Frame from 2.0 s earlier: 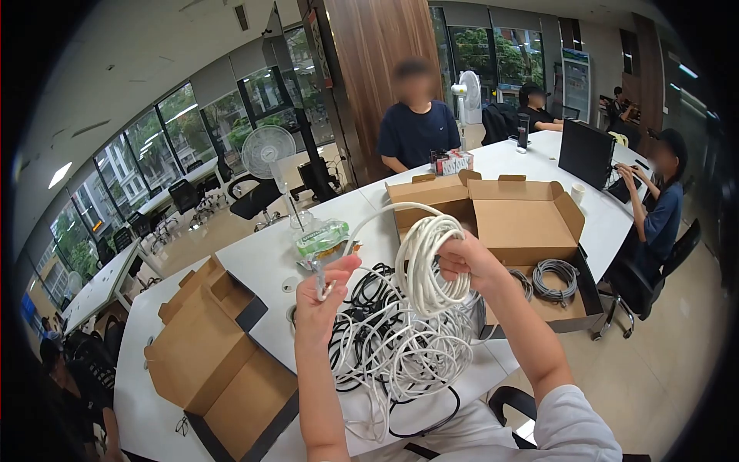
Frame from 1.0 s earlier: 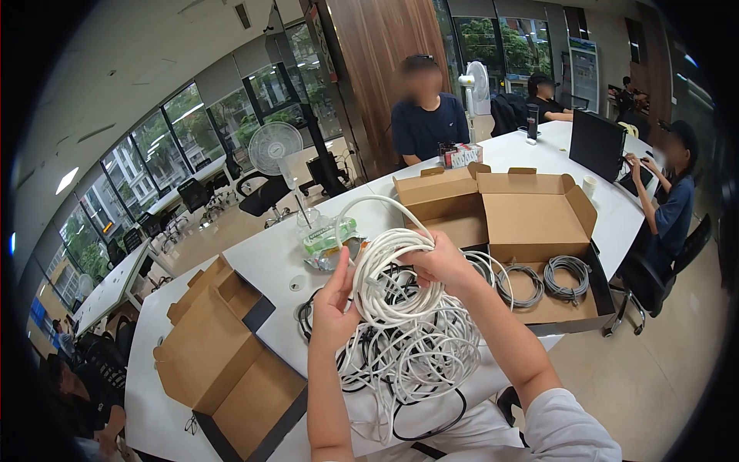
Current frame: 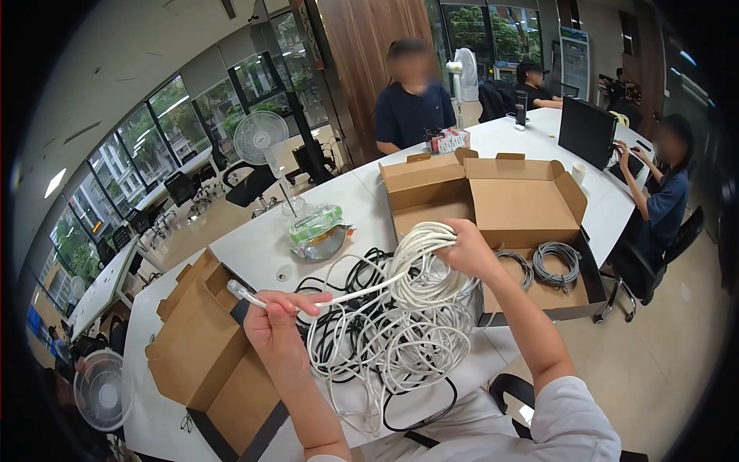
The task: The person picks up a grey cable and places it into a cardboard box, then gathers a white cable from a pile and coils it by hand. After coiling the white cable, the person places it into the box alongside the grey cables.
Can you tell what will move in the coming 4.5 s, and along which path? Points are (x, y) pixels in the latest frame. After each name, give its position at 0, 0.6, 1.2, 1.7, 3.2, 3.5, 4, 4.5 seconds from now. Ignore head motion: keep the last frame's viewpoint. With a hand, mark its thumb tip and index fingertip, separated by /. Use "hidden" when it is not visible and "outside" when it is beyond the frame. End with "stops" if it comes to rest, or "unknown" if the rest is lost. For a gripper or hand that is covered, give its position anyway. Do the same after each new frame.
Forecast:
coiled white cable: (427, 266) (459, 303) (441, 256) (425, 240) (382, 235) (388, 230) (378, 237) (364, 265)
left hand: (268, 307)/(289, 310) (429, 305)/(439, 291) (379, 262)/(411, 254) (418, 278)/(389, 238) (321, 270)/(329, 243) (363, 257)/(347, 239) (383, 276)/(377, 253) (355, 322)/(390, 258)
right hand: (431, 247)/(427, 236) (466, 282)/(460, 271) (449, 233)/(446, 223) (434, 222)/(435, 213) (396, 223)/(396, 207) (406, 221)/(402, 203) (389, 223)/(383, 212) (357, 250)/(351, 246)

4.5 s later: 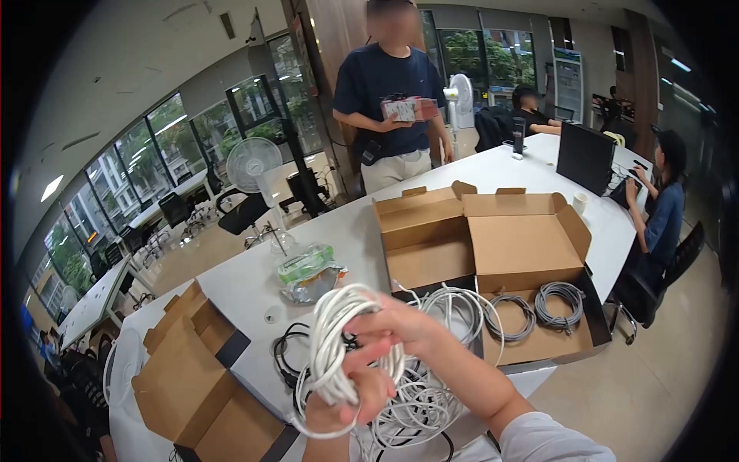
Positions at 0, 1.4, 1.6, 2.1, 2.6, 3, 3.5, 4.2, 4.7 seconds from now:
coiled white cable: (352, 343) (287, 339) (281, 337) (296, 345) (312, 370) (303, 374) (290, 368) (295, 367) (320, 360)
left hand: (342, 415)/(382, 339) (271, 328)/(281, 327) (271, 327)/(281, 327) (262, 329)/(293, 337) (292, 382)/(309, 337) (337, 412)/(332, 367) (316, 360)/(301, 330) (316, 352)/(310, 326) (326, 335)/(321, 314)
right hand: (345, 321)/(339, 313) (324, 384)/(306, 376) (321, 388)/(303, 383) (305, 404)/(292, 356) (357, 397)/(310, 336) (363, 418)/(311, 325) (344, 375)/(312, 333) (345, 388)/(314, 343) (353, 362)/(325, 323)

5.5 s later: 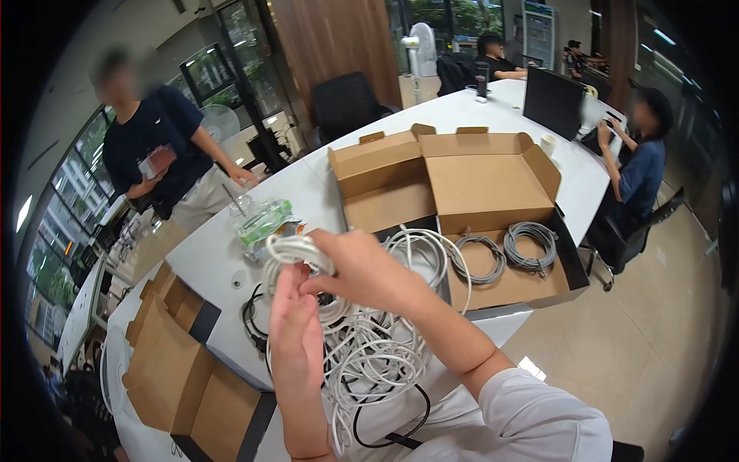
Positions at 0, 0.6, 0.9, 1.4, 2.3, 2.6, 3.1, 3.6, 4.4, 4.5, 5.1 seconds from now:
coiled white cable: (303, 275) (313, 274) (306, 280) (311, 291) (261, 287) (251, 285) (270, 291) (260, 302) (266, 272) (262, 266) (294, 285)
left hand: (311, 299)/(300, 255) (291, 300)/(293, 261) (274, 299)/(282, 286) (348, 337)/(313, 314) (237, 317)/(234, 303) (212, 296)/(218, 290) (220, 296)/(232, 293) (206, 311)/(224, 289) (238, 293)/(258, 315) (237, 280)/(248, 290) (293, 296)/(276, 278)
right hand: (315, 281)/(314, 247) (332, 274)/(308, 224) (317, 286)/(314, 236) (296, 261)/(305, 237) (272, 271)/(270, 251) (303, 232)/(264, 252) (317, 234)/(254, 265) (320, 358)/(268, 330) (311, 255)/(319, 209) (307, 256)/(317, 207) (348, 288)/(331, 251)

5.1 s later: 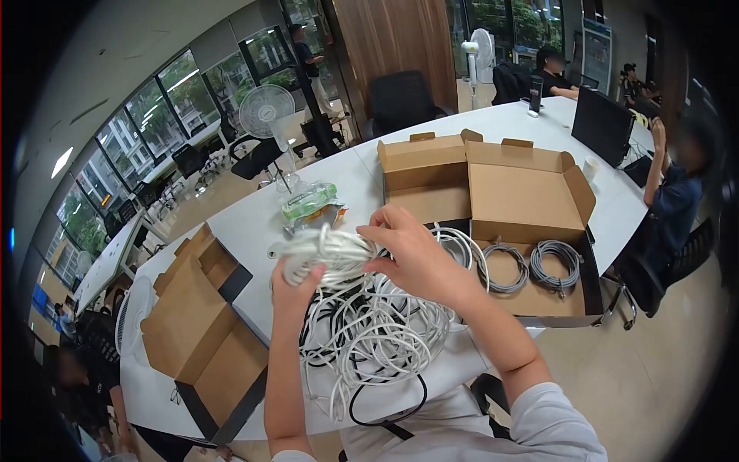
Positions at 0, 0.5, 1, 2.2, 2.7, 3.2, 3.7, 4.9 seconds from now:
coiled white cable: (327, 258) (386, 189) (411, 192) (413, 196) (413, 196) (409, 198) (412, 193) (415, 198)
left hand: (324, 267)/(311, 250) (320, 308)/(314, 298) (301, 330)/(305, 329) (303, 329)/(308, 339) (304, 330)/(308, 334) (304, 330)/(310, 334) (303, 331)/(308, 339) (305, 333)/(314, 337)
right hand: (373, 266)/(364, 231) (411, 208)/(403, 195) (418, 207)/(411, 202) (396, 216)/(406, 183) (394, 214)/(405, 184) (414, 188)/(413, 167) (415, 217)/(411, 204) (418, 187)/(430, 178)

